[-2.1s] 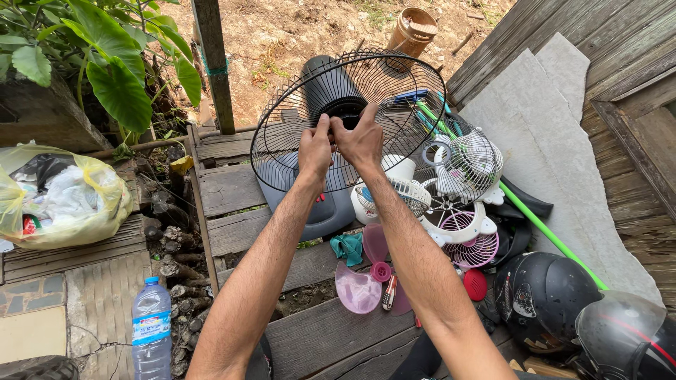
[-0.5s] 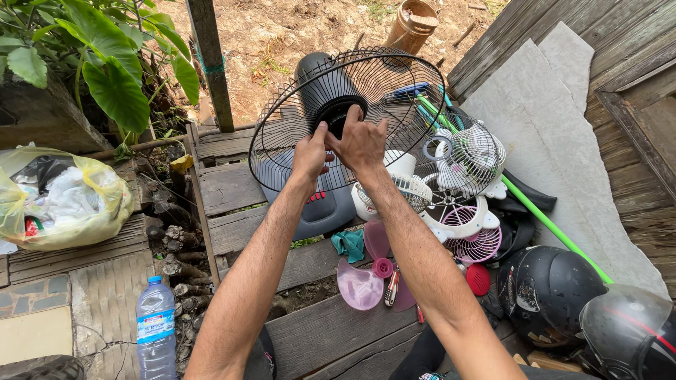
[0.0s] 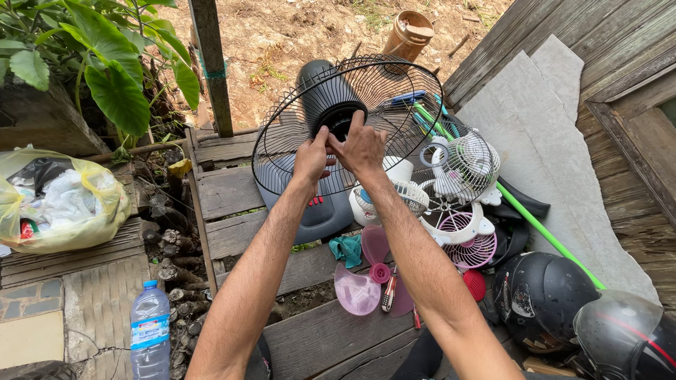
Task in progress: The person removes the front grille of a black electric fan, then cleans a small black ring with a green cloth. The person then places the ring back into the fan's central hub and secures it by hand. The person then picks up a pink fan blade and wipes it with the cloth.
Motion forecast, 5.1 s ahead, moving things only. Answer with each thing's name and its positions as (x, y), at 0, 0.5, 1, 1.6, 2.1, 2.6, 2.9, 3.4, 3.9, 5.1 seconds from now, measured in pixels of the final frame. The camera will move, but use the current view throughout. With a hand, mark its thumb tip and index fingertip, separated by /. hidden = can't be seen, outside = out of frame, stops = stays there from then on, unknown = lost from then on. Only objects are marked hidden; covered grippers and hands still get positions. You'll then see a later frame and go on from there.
green cloth: (346, 249) (346, 249) (346, 249) (346, 249) (346, 249) (346, 249) (346, 249) (346, 249) (347, 233) (363, 256)
screwdriver with clear red-and-black handle: (390, 290) (390, 290) (390, 290) (390, 290) (390, 290) (390, 290) (390, 290) (393, 275) (406, 248) (395, 240)
left hand: (323, 128)/(330, 143) (323, 132)/(329, 144) (323, 138)/(328, 149) (363, 170)/(356, 175) (386, 256)/(374, 245) (388, 279)/(378, 265) (379, 274)/(369, 261) (362, 255)/(358, 233) (356, 250)/(358, 228) (366, 257)/(364, 252)
right hand: (322, 132)/(351, 126) (323, 135)/(353, 125) (336, 147)/(361, 120) (368, 176)/(381, 156) (416, 244)/(420, 226) (401, 269)/(408, 264) (396, 269)/(406, 267) (404, 250)/(410, 253) (410, 224)/(416, 231) (387, 259)/(389, 253)

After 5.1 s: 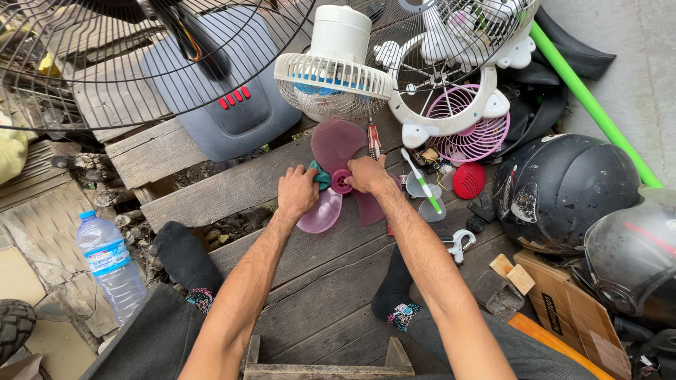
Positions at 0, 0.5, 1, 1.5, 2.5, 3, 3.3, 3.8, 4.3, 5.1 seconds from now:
pink fan blade: (342, 180) (354, 191) (402, 185) (549, 179) outside outside outside outside outside outside
green cloth: (319, 176) (337, 203) (385, 213) (525, 230) outside outside outside outside outside hidden
left hand: (315, 183)/(314, 175) (341, 214)/(331, 201) (393, 228)/(379, 212) (536, 277)/(523, 212) outside outside outside unknown
right hand: (346, 181)/(352, 172) (354, 194)/(362, 186) (404, 199)/(410, 187) (570, 207)/(588, 195) unknown

